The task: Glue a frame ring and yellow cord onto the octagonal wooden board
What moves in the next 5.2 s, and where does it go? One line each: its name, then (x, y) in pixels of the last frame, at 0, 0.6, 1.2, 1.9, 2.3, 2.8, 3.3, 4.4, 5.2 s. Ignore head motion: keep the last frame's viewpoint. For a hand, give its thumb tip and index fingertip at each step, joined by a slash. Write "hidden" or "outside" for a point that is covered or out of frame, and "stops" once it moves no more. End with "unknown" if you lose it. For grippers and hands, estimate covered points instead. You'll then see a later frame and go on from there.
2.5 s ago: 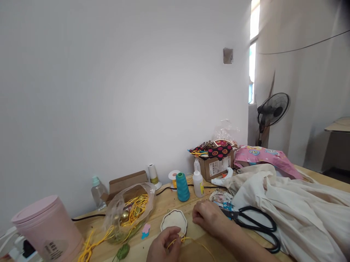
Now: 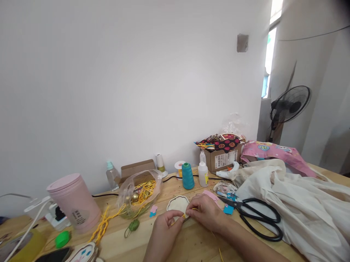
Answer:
left hand: (184, 216)/(185, 216) (184, 219)/(187, 219) (185, 219)/(189, 226) (185, 218)/(189, 226) (182, 216)/(183, 219) (183, 219)/(188, 226) (183, 219)/(187, 222) (183, 220)/(188, 226) (183, 219)/(181, 236)

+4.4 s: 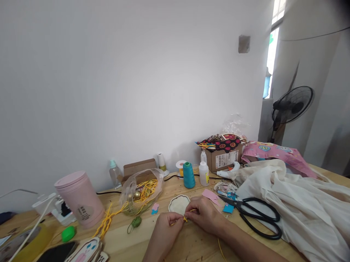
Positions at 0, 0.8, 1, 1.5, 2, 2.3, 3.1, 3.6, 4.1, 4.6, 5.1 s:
yellow cord with a small knot: (185, 219) (186, 217) (186, 217) (186, 217) (185, 210) (186, 212) (186, 214) (186, 213) (186, 212) (183, 212) (184, 214)
left hand: (185, 217)/(189, 223) (184, 217)/(182, 233) (185, 215)/(186, 227) (182, 216)/(185, 228) (185, 210)/(187, 213) (185, 212)/(188, 215) (184, 213)/(184, 214) (185, 213)/(187, 217) (185, 212)/(188, 217) (185, 213)/(190, 215) (185, 211)/(185, 216)
right hand: (187, 214)/(185, 216) (189, 212)/(187, 214) (190, 211)/(189, 214) (190, 207)/(192, 213) (188, 203)/(190, 210) (188, 204)/(189, 210) (188, 201)/(191, 209) (189, 204)/(190, 213) (190, 199)/(191, 207) (187, 213)/(179, 210) (189, 213)/(184, 212)

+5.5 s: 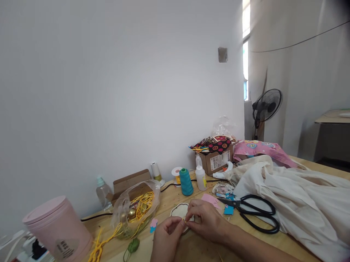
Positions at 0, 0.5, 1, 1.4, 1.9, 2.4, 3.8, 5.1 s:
yellow cord with a small knot: (184, 221) (184, 223) (184, 225) (189, 229) (189, 228) (189, 226) stops
left hand: (187, 220)/(186, 223) (186, 221)/(184, 222) (187, 223)/(182, 215) (191, 226)/(188, 220) (185, 225)/(184, 219) (187, 225)/(187, 223) (187, 225)/(189, 229) (187, 223)/(189, 223)
right hand: (189, 223)/(186, 223) (188, 225)/(185, 225) (189, 225)/(187, 225) (196, 227)/(192, 230) (241, 164)/(246, 190) (193, 227)/(190, 221) (194, 216)/(192, 218) (191, 212)/(190, 216)

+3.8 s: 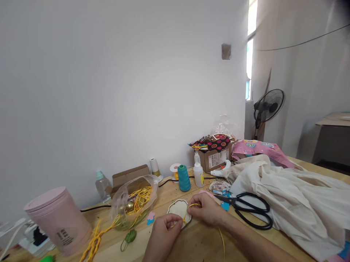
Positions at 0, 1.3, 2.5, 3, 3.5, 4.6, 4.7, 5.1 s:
left hand: (182, 218)/(185, 223) (182, 217)/(185, 217) (184, 219)/(186, 217) (182, 217)/(185, 216) (181, 217)/(183, 217) (184, 218)/(186, 221) stops
right hand: (190, 210)/(188, 212) (187, 207)/(186, 211) (187, 206)/(187, 207) (185, 215)/(182, 218) stops

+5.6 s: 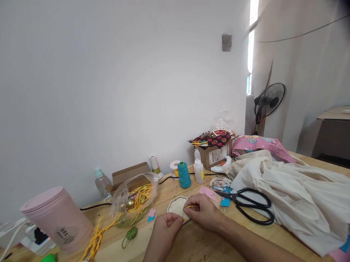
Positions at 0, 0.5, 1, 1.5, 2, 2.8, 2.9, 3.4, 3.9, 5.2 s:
left hand: (185, 217)/(185, 226) (186, 218)/(189, 219) (184, 216)/(187, 215) (185, 217)/(190, 217) (183, 215)/(188, 215) (184, 220)/(187, 228) (184, 220)/(187, 229) (184, 217)/(188, 219) (183, 214)/(183, 219) (182, 217)/(186, 222)
right hand: (187, 209)/(183, 213) (185, 212)/(182, 216) (185, 210)/(184, 213) (185, 212)/(185, 213) (185, 210)/(185, 213) (184, 213)/(186, 215) (185, 211)/(187, 214) (184, 216)/(181, 218) (186, 214)/(184, 216) (188, 211)/(187, 215)

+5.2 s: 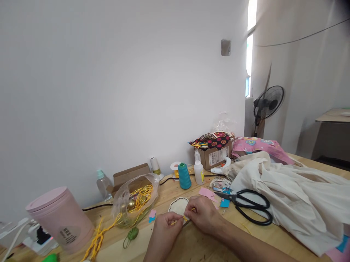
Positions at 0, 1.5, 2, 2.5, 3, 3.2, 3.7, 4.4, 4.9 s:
left hand: (183, 217)/(187, 222) (185, 216)/(186, 217) (183, 216)/(186, 220) (185, 217)/(190, 221) (181, 215)/(184, 219) (181, 214)/(184, 218) (182, 214)/(185, 217) (183, 214)/(183, 215) (182, 214)/(182, 215)
right hand: (189, 212)/(187, 216) (188, 210)/(186, 214) (188, 211)/(186, 214) (189, 211)/(186, 214) (185, 206)/(186, 218) (188, 207)/(182, 211) (187, 215)/(181, 212) (187, 215)/(184, 216) (186, 217)/(183, 218)

